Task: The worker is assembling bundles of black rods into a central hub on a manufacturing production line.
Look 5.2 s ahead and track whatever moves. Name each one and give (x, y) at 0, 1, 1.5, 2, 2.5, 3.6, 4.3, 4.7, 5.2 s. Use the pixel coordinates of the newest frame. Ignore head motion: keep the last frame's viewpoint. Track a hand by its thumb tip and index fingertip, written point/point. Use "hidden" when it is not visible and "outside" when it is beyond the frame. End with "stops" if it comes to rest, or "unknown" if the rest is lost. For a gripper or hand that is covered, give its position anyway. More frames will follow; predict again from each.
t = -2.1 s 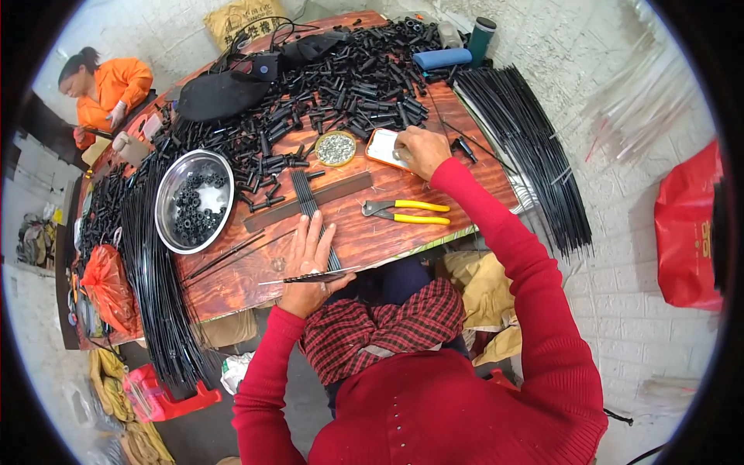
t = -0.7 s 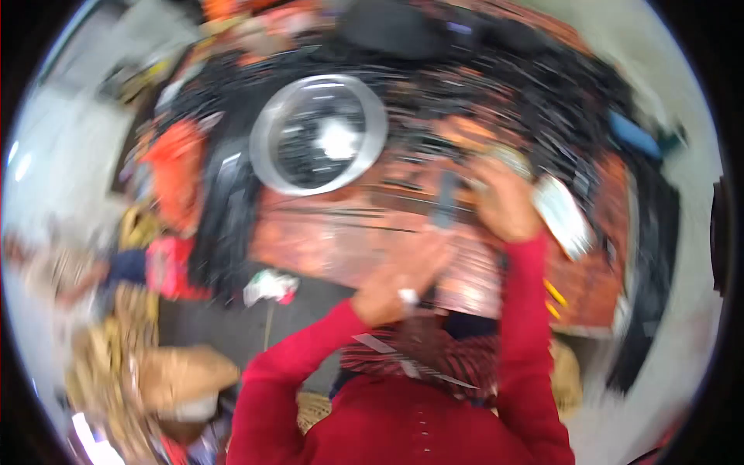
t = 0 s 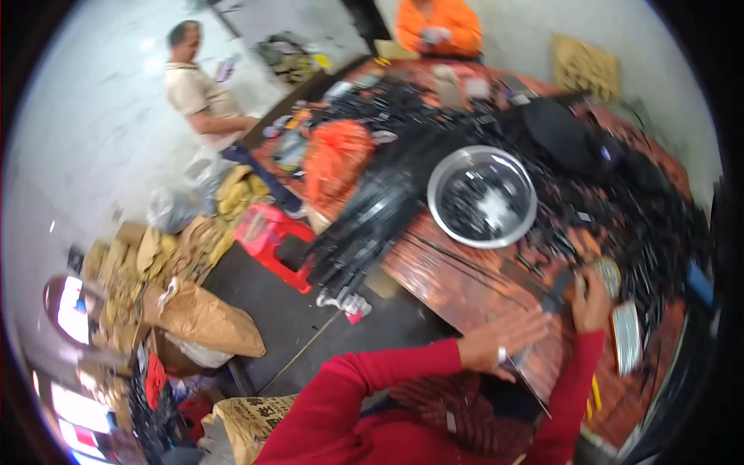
bundle of black rods: (525, 343) (513, 346) (513, 347) (513, 347) (512, 347) (517, 343) (516, 350) (516, 357) (504, 376)
thin silver wire: hidden (584, 278) (583, 278) (582, 278) (577, 274) (570, 267) hidden hidden hidden
left hand: (507, 374)/(545, 326) (510, 340)/(540, 324) (509, 341)/(541, 324) (508, 340)/(540, 324) (508, 340)/(541, 324) (511, 348)/(541, 324) (508, 364)/(537, 342) (506, 370)/(534, 348) (505, 368)/(534, 349)
right hand: (581, 279)/(583, 273) (574, 276)/(573, 268) (577, 276)/(576, 269) (575, 272)/(577, 265) (574, 275)/(575, 264) (573, 274)/(573, 260) (486, 393)/(488, 378) (487, 393)/(491, 378) (478, 409)/(479, 396)

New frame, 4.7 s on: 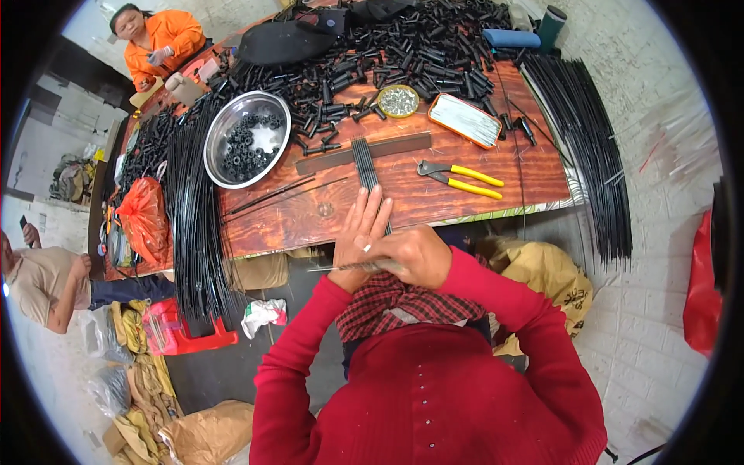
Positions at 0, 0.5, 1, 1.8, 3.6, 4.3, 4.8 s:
bundle of black rods: (378, 219) (386, 241) (382, 252) (380, 257) (381, 264) stops
thin silver wire: hidden hidden hidden (460, 105) (377, 141) stops
left hand: (390, 237)/(390, 199) (387, 236)/(391, 200) (400, 252)/(388, 206) (397, 254)/(385, 205) (395, 254)/(384, 211) (385, 246)/(385, 209) (382, 243)/(385, 210)
right hand: (381, 265)/(368, 250) (393, 283)/(378, 272) (456, 120)/(457, 115) (453, 105)/(456, 100) (389, 134)/(372, 135) stops

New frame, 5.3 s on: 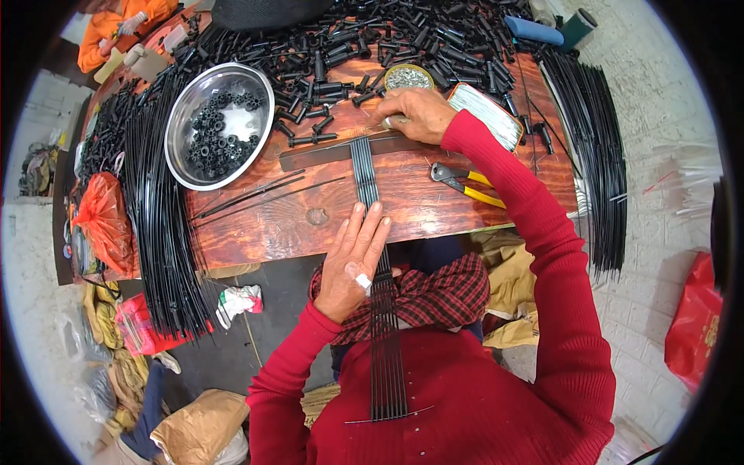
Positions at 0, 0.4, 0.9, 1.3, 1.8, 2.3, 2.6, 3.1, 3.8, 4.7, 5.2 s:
bundle of black rods: (381, 282) (382, 282) (382, 282) (383, 276) (387, 271) (388, 265) (390, 268) (388, 275) (428, 233) (474, 248) (405, 336)
right hand: (386, 124)/(372, 123) (381, 122)/(372, 119) (370, 123)/(363, 116) (418, 286)/(386, 262) (412, 281)/(387, 269) (406, 126)/(391, 108) (407, 132)/(395, 108) (398, 311)/(380, 306) (441, 326)/(434, 312) (536, 167)/(512, 163) (429, 350)/(424, 318)

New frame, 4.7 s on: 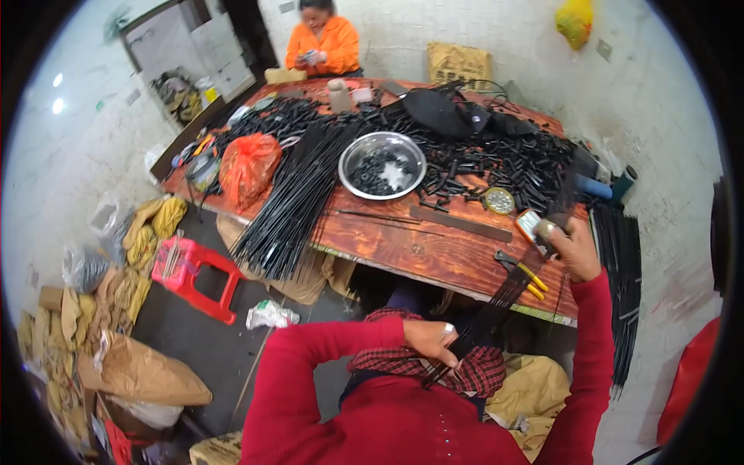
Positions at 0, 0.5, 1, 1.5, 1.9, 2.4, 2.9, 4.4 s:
bundle of black rods: (509, 291) (444, 337) (441, 374) (450, 339) (444, 231) (472, 270) (480, 271) (437, 396)
left hand: (452, 365)/(444, 360) (394, 354)/(394, 347) (388, 378)/(385, 378) (413, 355)/(423, 358) (428, 266)/(435, 252) (488, 255)/(493, 262) (496, 259)/(498, 270) (475, 298)/(483, 307)
right hand: (549, 228)/(540, 233) (465, 329)/(470, 306) (432, 375)/(441, 386) (441, 339)/(445, 351) (442, 234)/(437, 251) (462, 291)/(462, 280) (476, 295)/(477, 283) (475, 342)/(470, 331)

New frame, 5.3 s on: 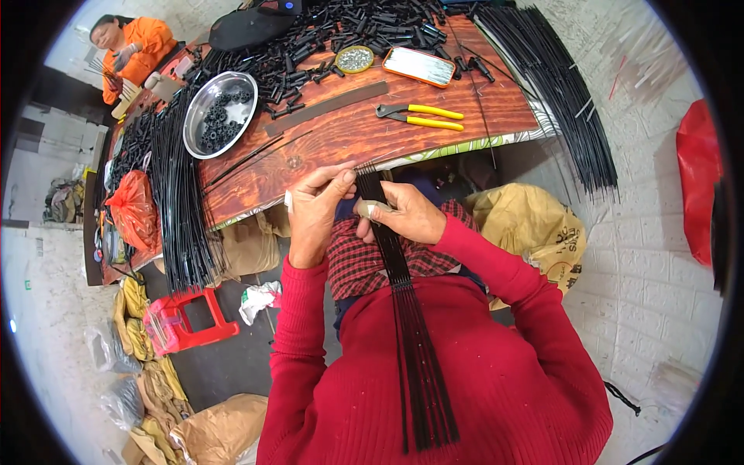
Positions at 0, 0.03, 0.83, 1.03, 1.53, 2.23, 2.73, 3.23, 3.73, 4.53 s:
bundle of black rods: (402, 293) (402, 293) (402, 289) (401, 287) (402, 286) (399, 256) (405, 243) (409, 266) (404, 287) (402, 283)
slim black plastic hub: hidden hidden hidden hidden hidden hidden (312, 74) (335, 131) (340, 168) (341, 167)
flanged black plastic hub: hidden hidden hidden hidden hidden hidden hidden (315, 130) (315, 168) (312, 168)
left hand: (351, 175)/(354, 164) (351, 175)/(353, 164) (348, 172)/(349, 161) (349, 176)/(350, 167) (349, 170)/(351, 163) (300, 64)/(288, 61) (324, 79)/(310, 72) (332, 126)/(339, 130) (336, 169)/(342, 162) (335, 168)/(346, 161)
right hand: (365, 203)/(353, 201) (365, 202)/(353, 201) (368, 190)/(359, 185) (368, 193)/(358, 186) (364, 189)/(356, 185) (374, 172)/(372, 177) (370, 170)/(368, 175) (381, 172)/(377, 181) (374, 189)/(367, 197) (368, 187)/(360, 190)

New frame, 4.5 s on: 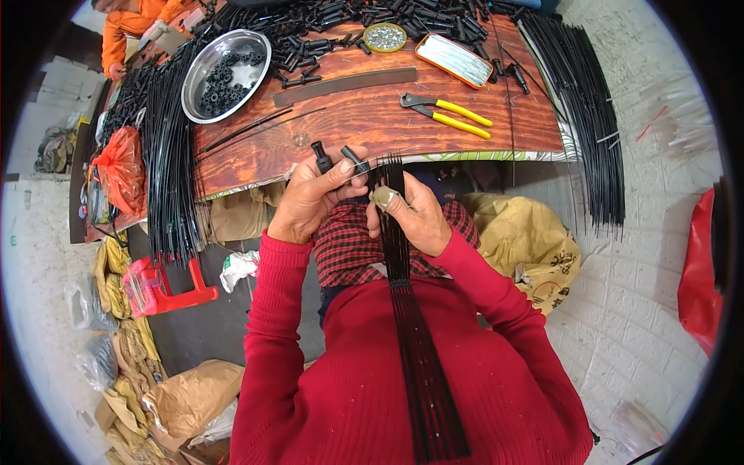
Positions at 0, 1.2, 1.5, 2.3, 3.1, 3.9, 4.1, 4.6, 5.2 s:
bundle of black rods: (403, 296) (404, 294) (405, 296) (396, 282) (395, 293) (402, 295) stops
slim black plastic hub: (355, 160) (348, 157) (349, 163) (352, 160) (338, 154) (341, 164) stops
flanged black plastic hub: (322, 157) (313, 157) (311, 167) (307, 178) (299, 175) stops
left hand: (348, 161)/(360, 154) (342, 157)/(350, 156) (341, 164)/(352, 159) (337, 182)/(342, 191) (344, 175)/(347, 158) (345, 179)/(345, 161) (345, 178)/(342, 159) (342, 175)/(339, 153) (341, 177)/(340, 159)
right hand: (384, 190)/(371, 188) (371, 189)/(362, 189) (368, 193)/(361, 190) (368, 188)/(359, 184) (364, 183)/(351, 182) (363, 187)/(353, 199) (365, 186)/(352, 194) (360, 188)/(346, 188) (362, 187)/(353, 208)

